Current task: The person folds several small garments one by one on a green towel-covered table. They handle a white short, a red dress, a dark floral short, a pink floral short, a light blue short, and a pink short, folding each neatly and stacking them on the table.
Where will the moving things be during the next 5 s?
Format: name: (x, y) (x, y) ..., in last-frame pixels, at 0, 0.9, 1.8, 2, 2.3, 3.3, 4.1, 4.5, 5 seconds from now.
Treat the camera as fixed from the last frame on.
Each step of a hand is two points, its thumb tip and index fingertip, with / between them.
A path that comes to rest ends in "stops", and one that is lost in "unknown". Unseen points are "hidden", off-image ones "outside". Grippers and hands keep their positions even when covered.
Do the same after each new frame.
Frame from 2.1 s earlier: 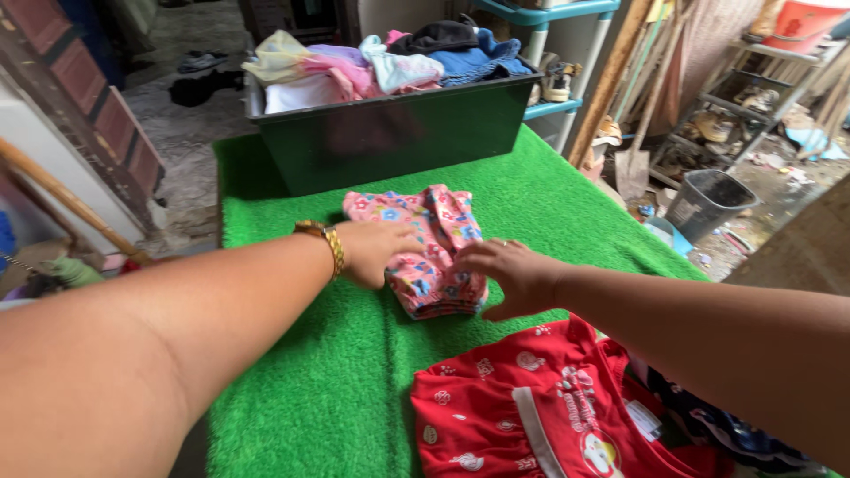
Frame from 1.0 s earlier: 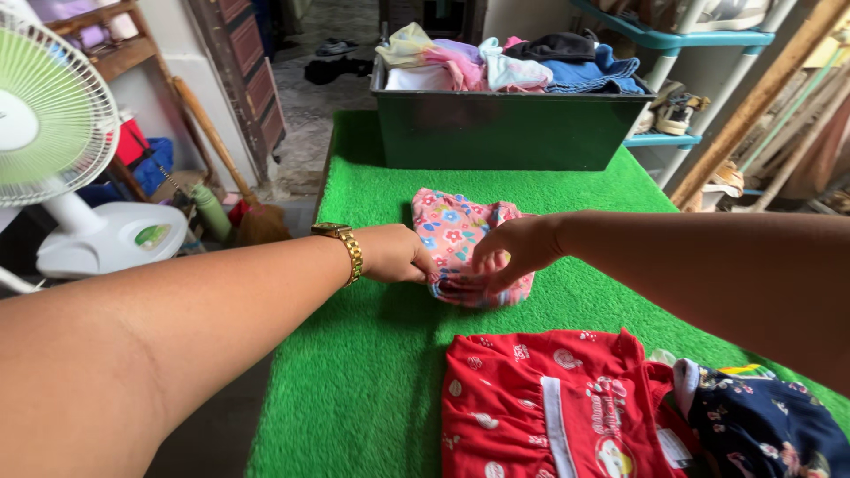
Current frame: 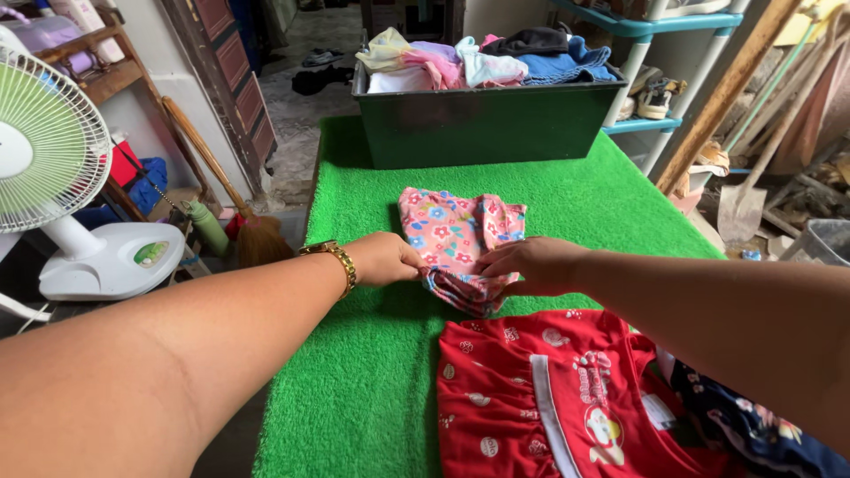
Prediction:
pink floral shorts: (461, 247) (462, 247) (478, 284) (479, 280) (475, 278) (474, 267) (596, 245) (578, 221) (580, 260)
red dress with white waistband: (551, 398) (551, 398) (551, 398) (551, 398) (551, 398) (551, 398) (566, 413) (488, 394) (474, 425)
left hand: (419, 277)/(425, 273) (422, 280)/(425, 277) (436, 268)/(440, 277) (439, 259)/(436, 250) (437, 296)/(453, 249) (446, 271)/(448, 249) (575, 396)/(563, 329) (477, 350)/(474, 358) (507, 222)/(488, 237)
right hand: (505, 303)/(475, 279) (500, 332)/(462, 271) (504, 262)/(503, 268) (496, 250)/(500, 253) (497, 275)/(500, 242) (482, 290)/(463, 216) (586, 222)/(581, 218) (585, 175)/(564, 189) (571, 211)/(552, 240)

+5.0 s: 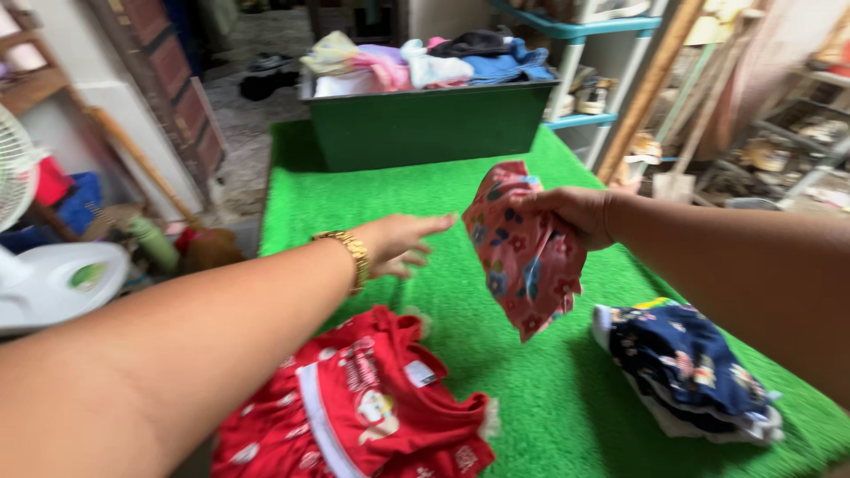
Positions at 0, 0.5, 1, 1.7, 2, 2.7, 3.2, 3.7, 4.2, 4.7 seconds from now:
pink floral shorts: (525, 250) (701, 323) (692, 370) (698, 380) (658, 318) (554, 141) (545, 137) (525, 157) (529, 152) (541, 158)
dark floral shorts bundle: (687, 369) (687, 369) (687, 369) (679, 392) (648, 347) (567, 174) (556, 163) (539, 180) stops
left hand: (455, 217)/(440, 234) (643, 263)/(631, 239) (648, 308)/(623, 303) (658, 350)/(637, 349) (614, 294)/(617, 304) (520, 152)/(535, 162) (521, 140)/(517, 145) (502, 171)/(454, 154) (512, 191)/(502, 145) (471, 189)/(461, 140)
right hand: (513, 203)/(498, 232) (700, 256)/(674, 268) (694, 331)/(691, 342) (688, 358)/(665, 350) (648, 288)/(625, 272) (609, 130)/(552, 163) (587, 134)/(566, 145) (568, 148)/(559, 162) (515, 172)/(519, 136) (482, 160)/(496, 122)

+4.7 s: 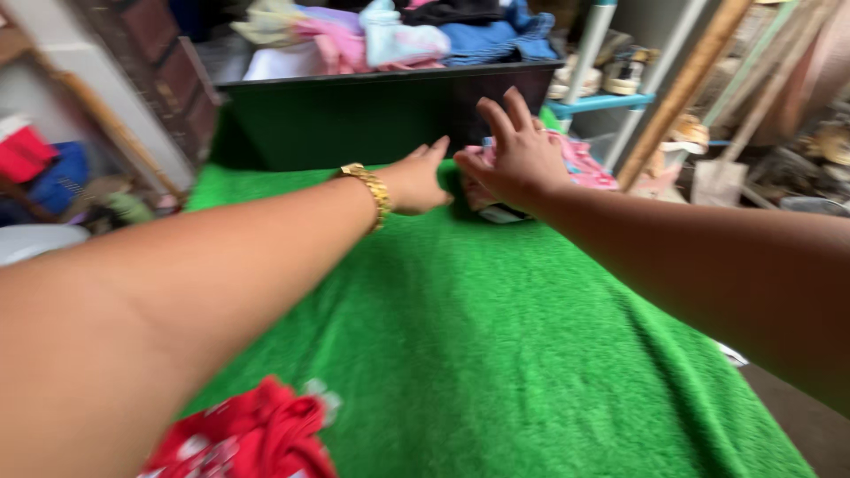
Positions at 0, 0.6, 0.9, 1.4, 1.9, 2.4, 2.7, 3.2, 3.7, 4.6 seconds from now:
red dress with white waistband: (246, 438) outside outside (334, 326) (394, 334) (413, 307) (406, 313) (395, 316) (406, 345) (390, 356)
left hand: (452, 200)/(444, 134) (233, 432)/(249, 377) outside/(243, 474) (252, 278)/(322, 278) (371, 273)/(380, 292) (377, 274)/(373, 247) (396, 247)/(393, 253) (359, 271)/(399, 274) (293, 389)/(382, 363) (265, 415)/(365, 372)
right hand: (463, 167)/(485, 114) (259, 369)/(290, 354) (270, 352)/(305, 360) (420, 256)/(369, 266) (477, 262)/(454, 242) (481, 243)/(487, 263) (423, 266)/(422, 273) (478, 228)/(464, 244) (460, 259)/(456, 211) (418, 323)/(433, 315)

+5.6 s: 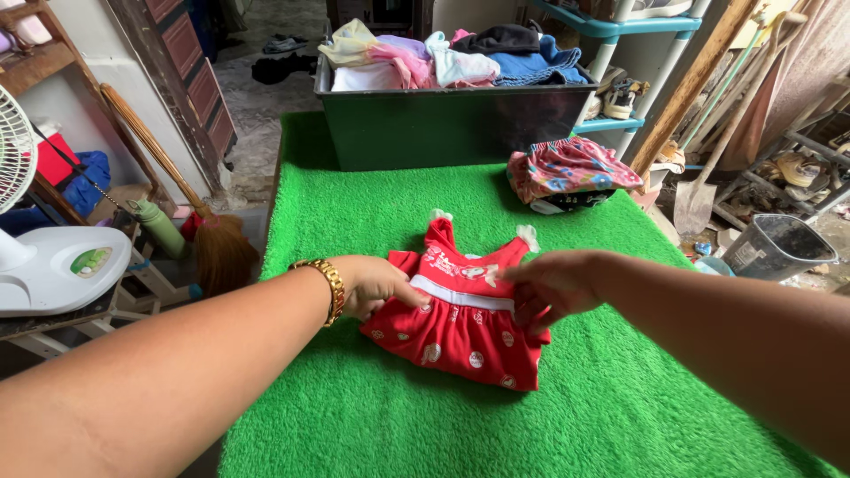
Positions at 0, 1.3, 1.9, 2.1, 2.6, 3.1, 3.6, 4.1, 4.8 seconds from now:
red dress with white waistband: (462, 305) (462, 285) (456, 196) stops
light blue ruffle-sleeve shirt: (461, 64) (461, 64) (461, 64) (461, 64) (461, 64) (444, 59) (442, 53) (385, 110) (395, 289)
left hand: (427, 298)/(420, 303) (435, 251)/(437, 262) (417, 183)/(393, 166) (435, 204)/(421, 163) (434, 224)/(416, 181) (416, 206)/(398, 163) (407, 202)/(391, 159) (340, 101)/(378, 135) (367, 273)/(351, 252)
right hand: (498, 272)/(499, 298) (510, 263)/(509, 265) (511, 165)/(524, 156) (470, 181)/(476, 144) (458, 156)/(472, 147) (441, 85)/(455, 91) (440, 78)/(464, 71) (400, 188)/(396, 150) (418, 273)/(422, 245)

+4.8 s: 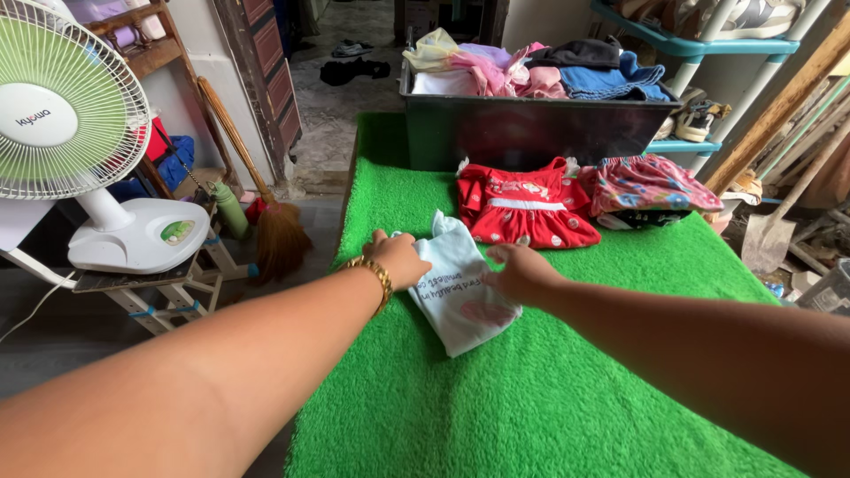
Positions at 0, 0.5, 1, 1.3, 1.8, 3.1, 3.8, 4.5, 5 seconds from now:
light blue ruffle-sleeve shirt: (458, 289) (468, 302) (521, 265) (506, 208) (514, 319) (518, 364) (505, 347) (513, 323) (507, 322)
left hand: (428, 271)/(413, 249) (494, 243)/(492, 232) (438, 284)/(454, 276) (402, 199)/(416, 195) (429, 317)/(423, 304) (408, 294)/(419, 253) (411, 274)/(368, 244) (421, 306)/(386, 246) (381, 367)/(392, 339)
right hand: (478, 277)/(484, 251) (478, 267)/(467, 211) (585, 221)/(579, 214) (613, 197)/(614, 195) (635, 310)/(612, 301) (610, 317)/(604, 307) (596, 301)/(617, 309) (586, 271)/(588, 235) (619, 366)/(639, 376)

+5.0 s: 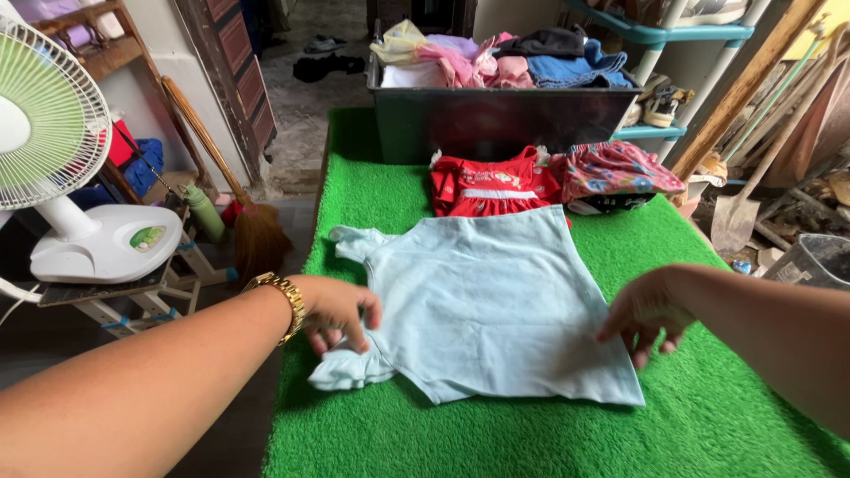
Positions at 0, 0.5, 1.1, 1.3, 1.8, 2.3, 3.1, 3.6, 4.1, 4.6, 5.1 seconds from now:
light blue ruffle-sleeve shirt: (485, 305) (489, 312) (487, 311) (486, 309) (486, 283) (487, 283) (474, 282) (478, 283) (474, 293) (471, 288) (483, 304)
left hand: (362, 355)/(374, 329) (357, 379)/(372, 367) (427, 401)/(412, 363) (424, 416)/(414, 372) (411, 301)/(412, 300) (433, 341)/(407, 301) (333, 283)/(328, 280) (425, 316)/(430, 327) (425, 248)/(416, 245) (421, 251)/(420, 251) (414, 289)/(450, 269)
right hand: (593, 342)/(613, 350) (639, 377)/(643, 375) (559, 402)/(575, 362) (559, 403)/(580, 367) (576, 299)/(568, 289) (576, 299)/(570, 286) (575, 296)/(580, 288) (553, 301)/(547, 315) (551, 234)/(537, 216) (554, 228)/(548, 220) (583, 285)/(573, 273)

